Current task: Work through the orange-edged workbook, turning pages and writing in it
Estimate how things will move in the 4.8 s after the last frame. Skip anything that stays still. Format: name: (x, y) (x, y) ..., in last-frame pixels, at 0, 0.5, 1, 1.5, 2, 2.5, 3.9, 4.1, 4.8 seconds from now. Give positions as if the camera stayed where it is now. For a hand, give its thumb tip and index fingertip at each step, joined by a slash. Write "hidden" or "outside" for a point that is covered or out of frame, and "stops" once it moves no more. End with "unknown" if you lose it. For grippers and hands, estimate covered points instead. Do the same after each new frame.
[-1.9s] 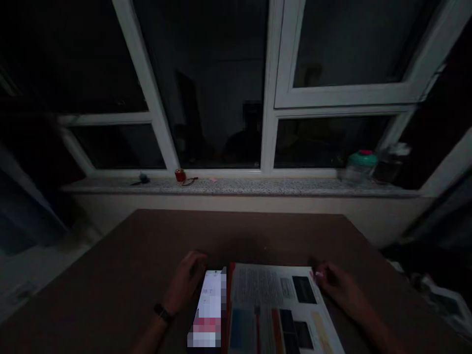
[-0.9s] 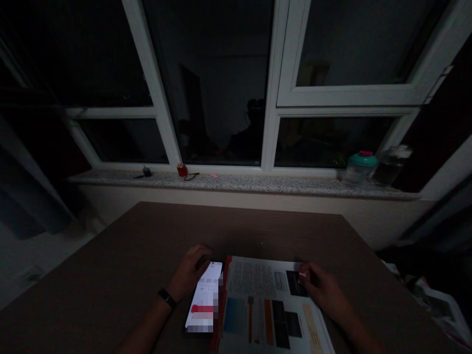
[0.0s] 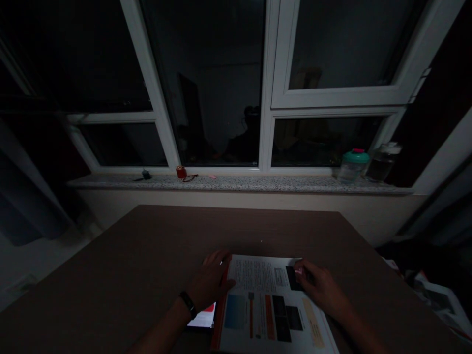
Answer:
orange-edged workbook page: (268, 302) (269, 302) (269, 301) (270, 304) (264, 307) (261, 305) (260, 310) (259, 311) (260, 315)
left hand: (231, 281)/(234, 258) (231, 281)/(238, 261) (231, 272)/(239, 245) (240, 288)/(252, 266) (251, 311)/(268, 289) (243, 294)/(255, 283) (246, 299)/(258, 287) (244, 297)/(257, 285) (241, 298)/(257, 285)
right hand: (299, 273)/(297, 276) (295, 275)/(292, 276) (293, 272)/(288, 274) (289, 276)/(282, 272) (274, 305)/(259, 282) (273, 298)/(264, 291) (267, 295)/(260, 267) (269, 297)/(261, 268) (276, 307)/(265, 271)

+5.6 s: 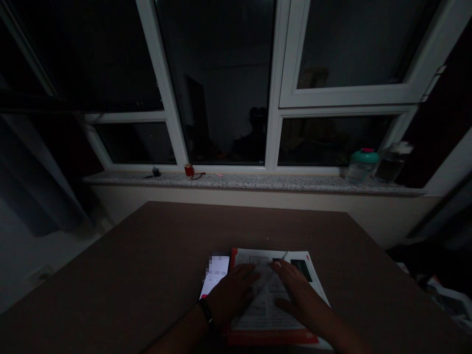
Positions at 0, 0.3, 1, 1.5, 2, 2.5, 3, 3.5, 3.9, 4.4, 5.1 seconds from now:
orange-edged workbook page: (270, 310) (273, 312) (288, 321) (293, 323) (289, 325) (295, 326) (301, 327) (303, 328) (304, 324) (311, 321) (318, 325)
left hand: (251, 293)/(263, 277) (249, 294)/(262, 276) (253, 297)/(264, 278) (279, 310)/(280, 277) (280, 310)/(280, 279) (275, 305)/(280, 280) (297, 318)/(294, 275) (298, 317)/(294, 276) (298, 312)/(294, 279) (288, 301)/(293, 278) (315, 322)/(307, 277)
right hand: (282, 300)/(273, 266) (286, 304)/(274, 269) (302, 318)/(285, 273) (293, 299)/(283, 266) (280, 280)/(273, 258) (292, 299)/(284, 269) (300, 306)/(291, 273) (293, 273)/(286, 253) (290, 277)/(283, 259) (302, 291)/(294, 267) (312, 301)/(303, 273)

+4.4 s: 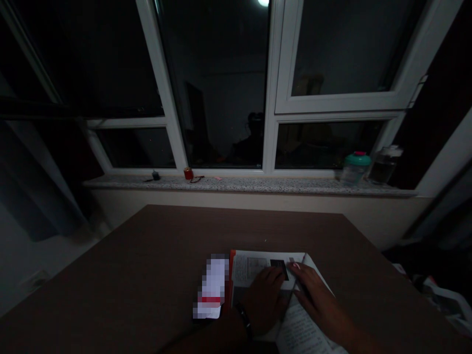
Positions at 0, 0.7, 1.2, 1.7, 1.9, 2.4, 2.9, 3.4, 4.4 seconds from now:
orange-edged workbook page: (308, 321) (315, 325) (317, 324) (326, 326) (332, 328) (338, 326) (342, 325) (354, 332) (362, 329)
left hand: (285, 301)/(290, 278) (312, 321)/(303, 277) (313, 324)/(302, 278) (304, 308)/(301, 280) (302, 309)/(301, 279) (325, 332)/(309, 281) (325, 329)/(311, 282) (319, 320)/(311, 281) (338, 332)/(319, 280)
right hand: (299, 291)/(291, 268) (309, 301)/(300, 273) (296, 270)/(290, 254) (308, 285)/(301, 264) (316, 294)/(308, 269) (317, 298)/(308, 272) (308, 278)/(303, 258) (321, 294)/(316, 269) (312, 270)/(308, 253)

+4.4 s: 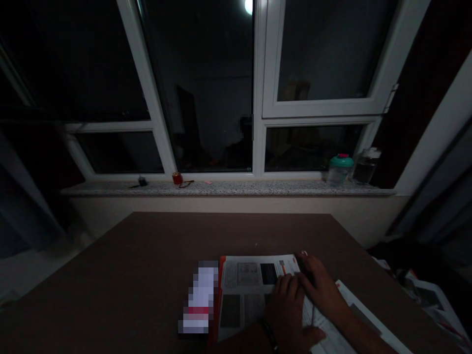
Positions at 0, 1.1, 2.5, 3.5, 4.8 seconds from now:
orange-edged workbook page: (350, 330) (368, 340) (346, 318) (298, 302) (297, 295)
left hand: (327, 336)/(309, 283) (318, 325)/(309, 289) (303, 304)/(303, 303) (246, 300)/(241, 303) (240, 300)/(254, 277)
right hand: (302, 273)/(298, 256) (329, 310)/(321, 299) (303, 278)/(312, 293) (274, 293)/(266, 282) (258, 310)/(250, 309)

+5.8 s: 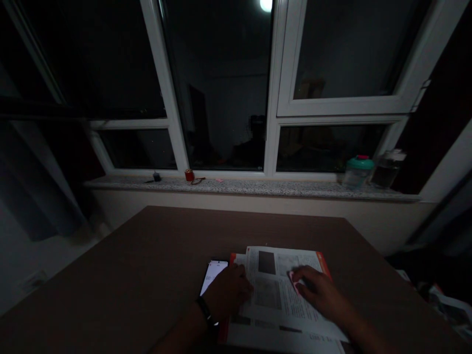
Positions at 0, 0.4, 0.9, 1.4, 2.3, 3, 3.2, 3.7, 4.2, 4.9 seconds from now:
orange-edged workbook page: (286, 293) (279, 295) (276, 296) (275, 300) (274, 302) (275, 300) (274, 298) (276, 297) (274, 303) (272, 312)
left hand: (248, 297)/(252, 293) (245, 307)/(255, 286) (246, 296)/(251, 286) (247, 298)/(252, 290) (246, 296)/(251, 291) (246, 299)/(252, 290) (246, 305)/(259, 284) (251, 302)/(258, 286) (260, 315)/(261, 305) (258, 312)/(264, 289)
right hand: (298, 284)/(295, 285) (289, 287)/(286, 288) (292, 289)/(287, 287) (293, 300)/(287, 295) (294, 304)/(288, 299) (293, 301)/(287, 295) (292, 295)/(286, 291) (298, 280)/(299, 285) (294, 284)/(287, 276) (294, 276)/(286, 269)

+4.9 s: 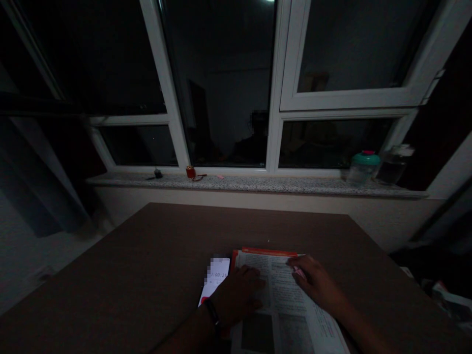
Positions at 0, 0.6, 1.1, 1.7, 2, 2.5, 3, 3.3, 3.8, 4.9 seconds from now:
orange-edged workbook page: (274, 309) (277, 314) (278, 315) (275, 314) (276, 313) (284, 314) (284, 313) (279, 311) (276, 310) (275, 310)
left hand: (260, 309)/(267, 287) (259, 306)/(268, 287) (260, 308)/(268, 288) (261, 312)/(268, 287) (261, 310)/(269, 286) (272, 334)/(273, 285) (269, 325)/(273, 286) (264, 308)/(269, 275) (264, 307)/(268, 275) (255, 291)/(260, 268)
right hand: (296, 274)/(289, 267) (305, 271)/(303, 272) (301, 267)/(297, 265) (298, 259)/(296, 255) (294, 260)/(293, 264) (290, 265)/(287, 268) (286, 269)/(281, 270) (279, 276)/(271, 275) (268, 296)/(263, 297) (279, 290)/(265, 277)

